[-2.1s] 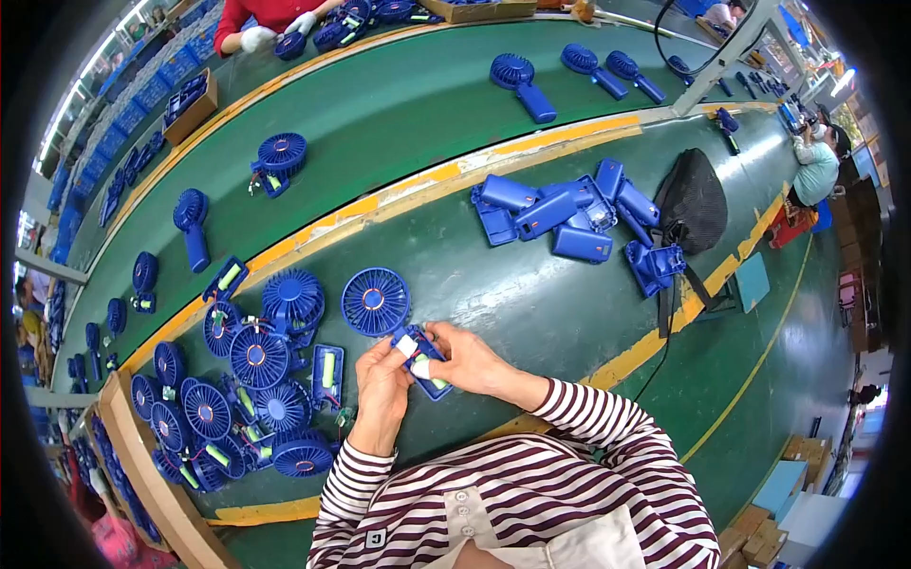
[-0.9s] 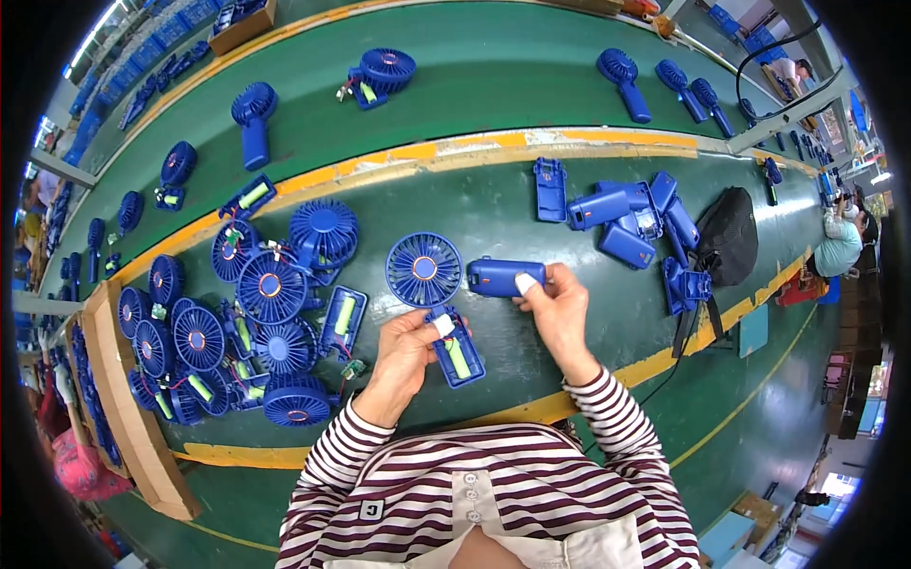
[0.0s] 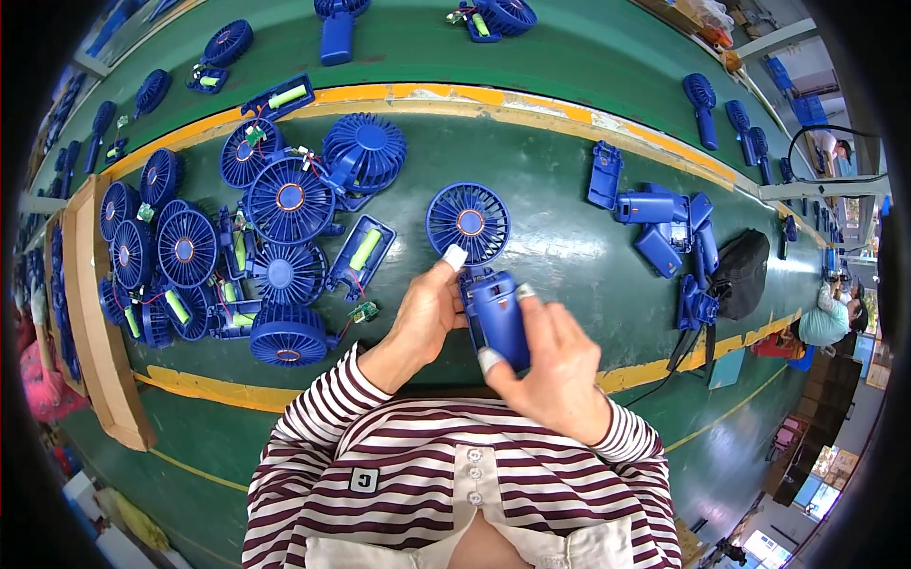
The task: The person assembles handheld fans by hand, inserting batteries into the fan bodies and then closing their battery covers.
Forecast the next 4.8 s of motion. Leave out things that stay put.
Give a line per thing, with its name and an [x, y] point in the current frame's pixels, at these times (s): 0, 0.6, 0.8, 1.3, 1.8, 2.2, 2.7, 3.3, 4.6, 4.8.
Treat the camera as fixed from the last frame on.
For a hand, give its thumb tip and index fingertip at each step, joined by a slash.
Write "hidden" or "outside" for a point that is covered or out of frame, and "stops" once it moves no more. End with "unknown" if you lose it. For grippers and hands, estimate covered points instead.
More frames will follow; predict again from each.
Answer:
blue handheld fan: [471, 243] [481, 245] [485, 243] [484, 244] [463, 236] [461, 237] [470, 222] [465, 206] [476, 8] [476, 8]
blue battery cover: [500, 323] [489, 312] [494, 308] [492, 308] [489, 302] [490, 305] [494, 286] [498, 261] [491, 40] [491, 40]
blue handheld fan: [503, 16] [503, 16] [503, 16] [503, 16] [503, 16] [503, 16] [503, 16] [503, 16] [369, 1] [370, 6]
left hand: [455, 253]/[481, 266] [486, 280]/[494, 274] [491, 286]/[497, 275] [487, 274]/[496, 274] [481, 268]/[493, 258] [484, 276]/[497, 262] [483, 255]/[500, 248] [486, 264]/[484, 227] [509, 280]/[514, 258] [506, 278]/[509, 257]
right hand: [500, 351]/[529, 291] [485, 340]/[508, 286] [487, 335]/[514, 284] [486, 334]/[508, 285] [483, 317]/[510, 287] [474, 308]/[475, 288] [488, 288]/[481, 278] [502, 280]/[500, 259] [396, 13]/outside [377, 22]/outside

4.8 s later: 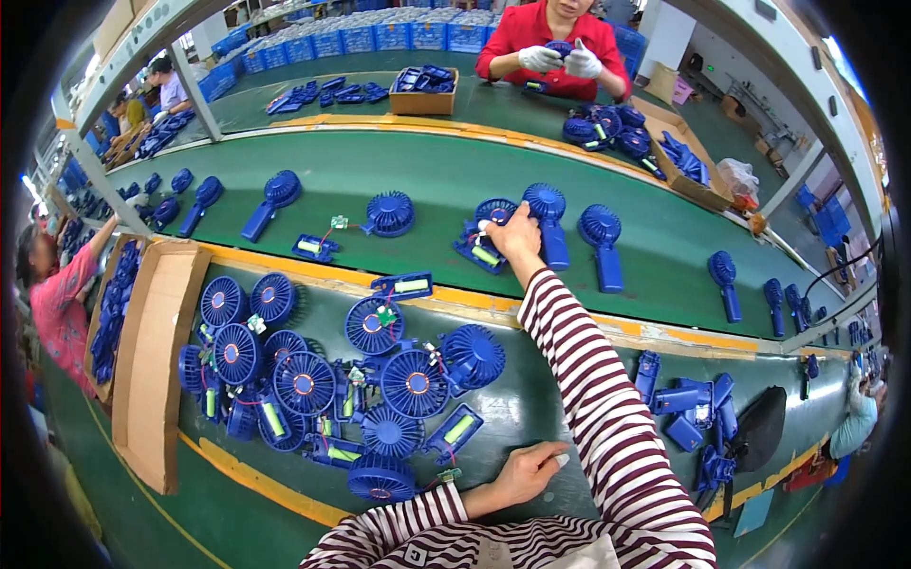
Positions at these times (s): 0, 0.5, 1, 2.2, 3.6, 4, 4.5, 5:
blue handheld fan: [491, 225] [542, 281] [538, 356] [533, 361] [595, 400] [608, 407] [625, 394] [617, 378]
blue handheld fan: [386, 215] [386, 215] [386, 215] [430, 232] [332, 317] stops
left hand: [563, 459]/[567, 443] [565, 459]/[572, 445] [558, 483]/[565, 473] [369, 235]/[377, 234] [528, 440]/[542, 427] [554, 419]/[561, 399] [530, 451]/[562, 415] [551, 455]/[534, 436]
right hand: [485, 226]/[529, 205] [567, 289]/[557, 276] [552, 369]/[570, 337] [546, 372]/[564, 344] [615, 413]/[630, 387] [628, 420]/[647, 395] [643, 410]/[663, 380] [649, 393]/[658, 361]

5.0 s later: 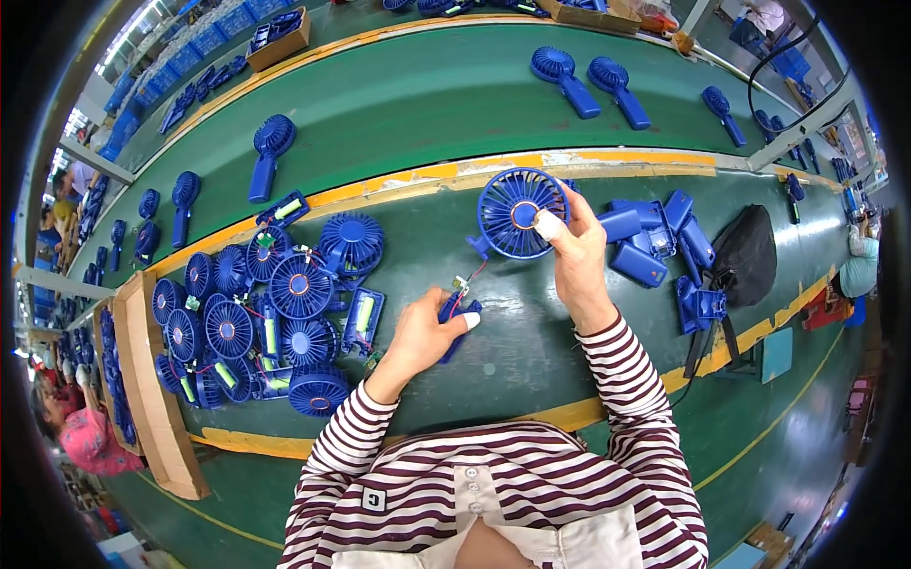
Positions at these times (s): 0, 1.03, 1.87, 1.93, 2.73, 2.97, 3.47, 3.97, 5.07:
blue handheld fan: [520, 216] [473, 289] [461, 296] [466, 299] [465, 280] [467, 281] [461, 267] [457, 268] [457, 282]
left hand: [473, 321]/[452, 306] [463, 336]/[472, 316] [464, 318]/[470, 326] [465, 324]/[473, 330] [460, 336]/[475, 317] [454, 331]/[473, 315] [449, 304]/[471, 295] [445, 290]/[463, 293] [444, 295]/[465, 300]
right hand: [537, 218]/[549, 181] [488, 272]/[477, 240] [497, 343]/[493, 337] [497, 346]/[495, 340] [496, 319]/[488, 314] [494, 314]/[488, 308] [484, 297]/[484, 292] [482, 328]/[482, 316] [489, 316]/[480, 304]

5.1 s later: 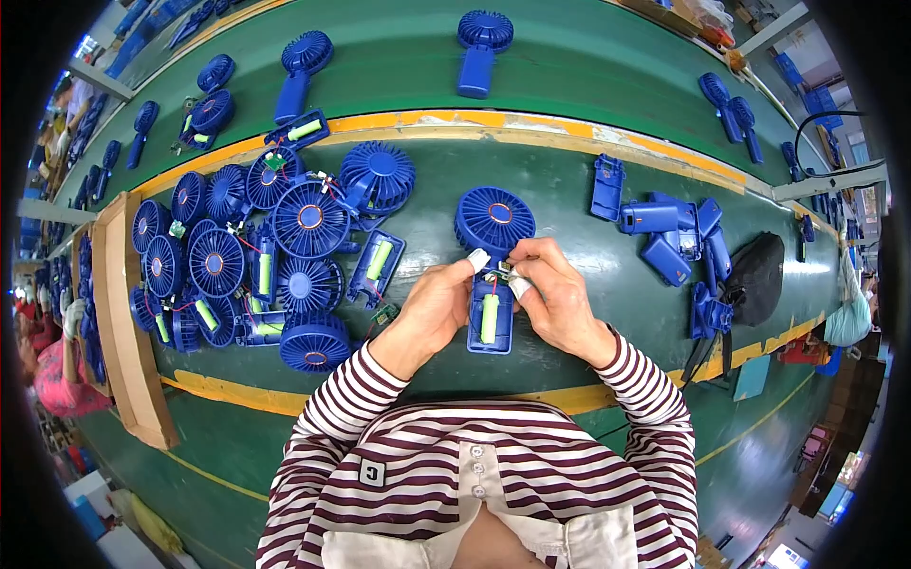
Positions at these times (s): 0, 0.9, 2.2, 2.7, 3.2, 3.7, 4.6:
blue handheld fan: [494, 242] [494, 247] [482, 245] [448, 215] [443, 219] [460, 220] [472, 252]
left hand: [477, 254]/[497, 263] [486, 277]/[495, 281] [489, 278]/[500, 275] [476, 247]/[484, 232] [479, 249]/[482, 227] [479, 260]/[485, 242] [483, 281]/[492, 282]
right hand: [522, 285]/[517, 271] [513, 308]/[510, 287] [516, 286]/[511, 275] [479, 281]/[495, 266] [500, 257]/[510, 234] [512, 284]/[512, 247] [590, 198]/[602, 175]

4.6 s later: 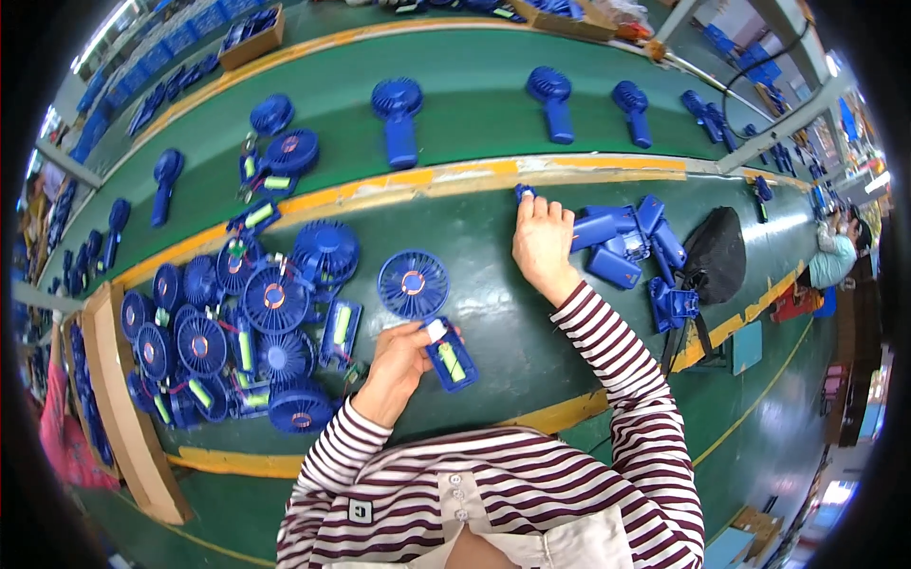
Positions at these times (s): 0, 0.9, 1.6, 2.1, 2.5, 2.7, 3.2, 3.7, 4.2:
blue handheld fan: [421, 302] [421, 315] [416, 315] [419, 314] [415, 314] [407, 312] [416, 315] [420, 310] [412, 227]
blue battery cover: [528, 203] [505, 323] [451, 368] [449, 364] [446, 366] [444, 362] [451, 367] [453, 359] [454, 268]
left hand: [436, 326]/[446, 324] [442, 341]/[452, 337] [445, 341]/[455, 335] [448, 341]/[457, 335] [441, 337]/[451, 332] [433, 337]/[445, 328] [439, 347]/[448, 331] [447, 348]/[451, 326] [445, 335]/[449, 313]
right hand: [525, 224]/[531, 200] [508, 346]/[522, 307] [462, 385]/[464, 338] [462, 385]/[464, 338] [450, 388]/[462, 344] [451, 378]/[462, 350] [439, 375]/[440, 357] [444, 366]/[440, 345] [445, 287]/[448, 250]

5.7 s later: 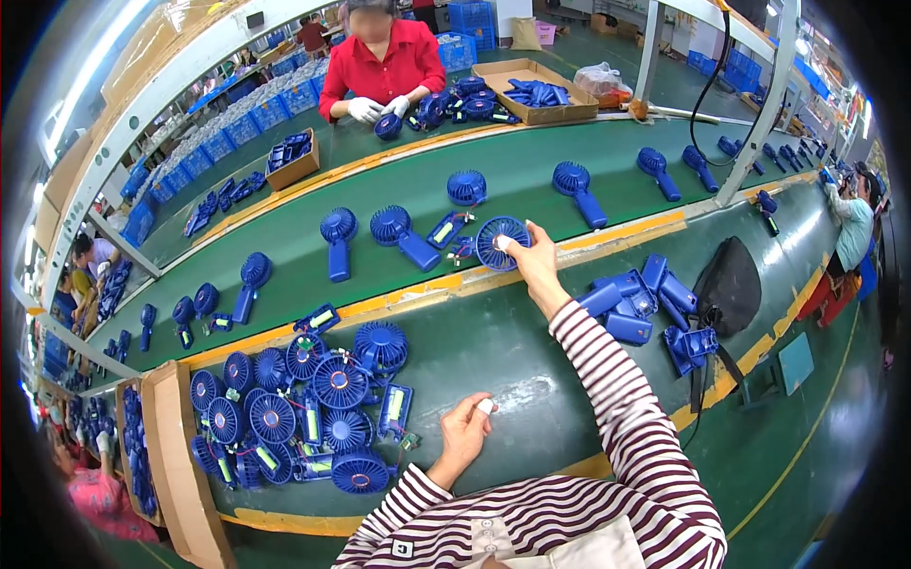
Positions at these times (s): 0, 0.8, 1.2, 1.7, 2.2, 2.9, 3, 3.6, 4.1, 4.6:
blue handheld fan: [500, 242] [521, 321] [521, 323] [516, 326] [511, 325] [549, 318] [549, 316] [534, 324] [508, 362] [483, 370]
blue handheld fan: [464, 189] [480, 187] [484, 194] [272, 299] [246, 387] stops
left hand: [481, 406]/[486, 396] [477, 229]/[460, 207] [466, 176]/[471, 185] [254, 303]/[260, 288] [241, 458]/[215, 426] [462, 403]/[473, 374] [475, 411]/[477, 374] [497, 414]/[503, 401] [489, 408]/[491, 392] [492, 411]/[499, 402]
right hand: [498, 241]/[522, 225] [518, 317]/[530, 298] [535, 311]/[539, 294] [533, 307]/[536, 293] [529, 310]/[534, 293] [554, 307]/[562, 289] [555, 306]/[562, 286] [551, 305]/[553, 274] [535, 333]/[521, 315] [495, 328]/[489, 328]

